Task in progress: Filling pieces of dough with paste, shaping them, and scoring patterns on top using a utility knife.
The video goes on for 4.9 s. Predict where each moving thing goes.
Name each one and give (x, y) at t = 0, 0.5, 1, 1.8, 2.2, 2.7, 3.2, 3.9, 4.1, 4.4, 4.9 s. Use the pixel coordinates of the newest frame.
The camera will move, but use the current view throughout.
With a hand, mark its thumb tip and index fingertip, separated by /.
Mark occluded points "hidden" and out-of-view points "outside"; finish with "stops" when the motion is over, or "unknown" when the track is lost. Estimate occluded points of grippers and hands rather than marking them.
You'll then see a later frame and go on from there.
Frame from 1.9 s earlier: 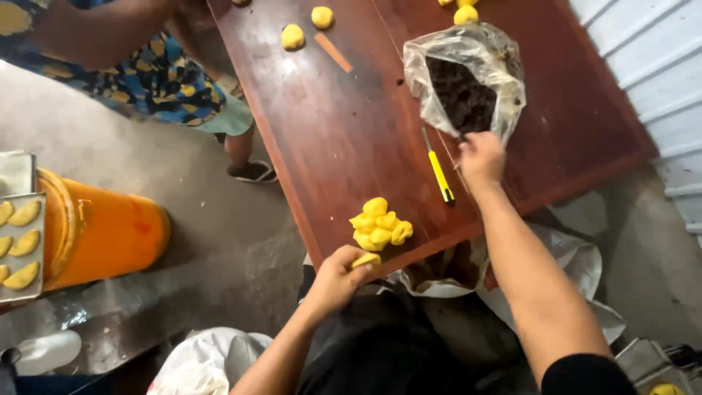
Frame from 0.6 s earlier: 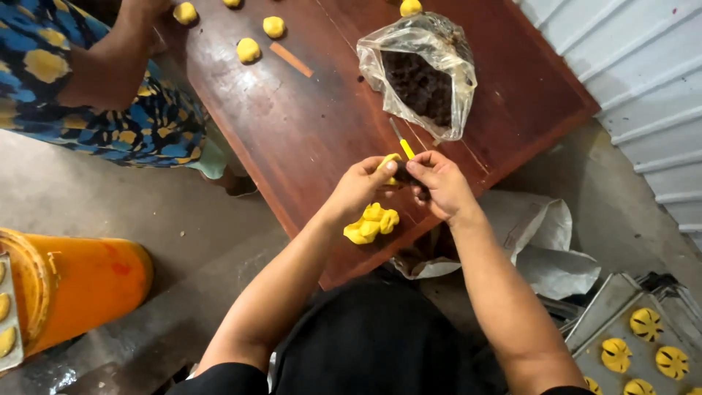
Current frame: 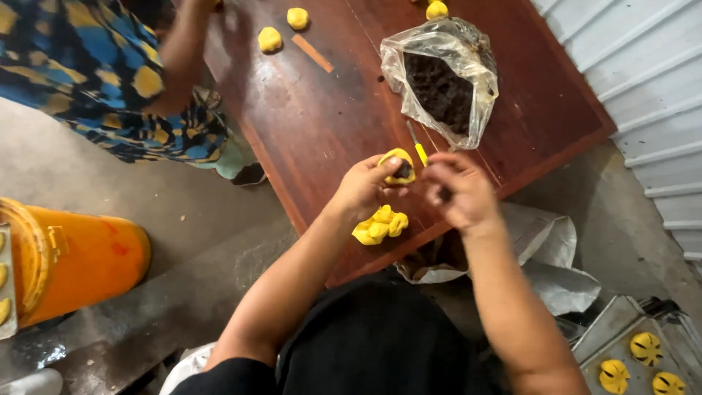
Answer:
yellow dough piece: (398, 166) (380, 180) (363, 199) (383, 174) (406, 178) (395, 188) (359, 214) (348, 202) stops
lump of dark paste: (401, 169) (384, 182) (369, 200) (390, 180) (406, 180) (395, 187) hidden hidden hidden hidden hidden
left hand: (398, 159)/(399, 158) (380, 185)/(381, 173) (366, 200)/(363, 190) (389, 176)/(388, 160) (398, 207)/(399, 156) (391, 211)/(387, 163) (352, 223)/(354, 209) (351, 212)/(352, 205) (350, 216)/(349, 209) (350, 215)/(343, 199) (341, 212)/(338, 203)
right hand: (434, 169)/(437, 158) (468, 94)/(478, 68) (440, 139)/(451, 117) (389, 203)/(400, 154) (402, 181)/(417, 171) (400, 216)/(409, 163) (359, 221)/(360, 207) (353, 214)/(352, 204) (355, 214)/(352, 206) (355, 214)/(348, 197) (361, 207)/(358, 197)

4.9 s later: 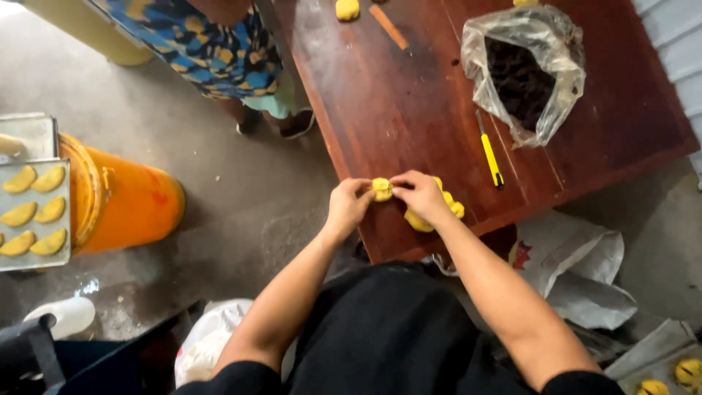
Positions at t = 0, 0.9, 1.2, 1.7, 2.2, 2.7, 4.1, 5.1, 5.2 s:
yellow dough piece: (382, 189) (376, 179) (376, 171) (385, 177) (411, 165) (399, 191) (437, 219) (443, 248) (448, 253)
yellow utility knife: (489, 154) (489, 154) (508, 137) (584, 146) (603, 192) hidden outside (486, 359) (477, 352)
left hand: (374, 196)/(371, 186) (385, 218)/(382, 182) (388, 215)/(385, 179) (387, 180)/(383, 172) (412, 170)/(405, 144) (393, 197)/(395, 177) (439, 223)/(436, 185) (447, 252)/(434, 218) (454, 259)/(444, 218)
right hand: (394, 195)/(392, 184) (479, 168)/(494, 153) (478, 167)/(485, 146) (492, 187)/(501, 171) (504, 211)/(499, 201) (465, 216)/(461, 203) (471, 244)/(481, 241) (482, 255)/(483, 258) (478, 254)/(481, 257)

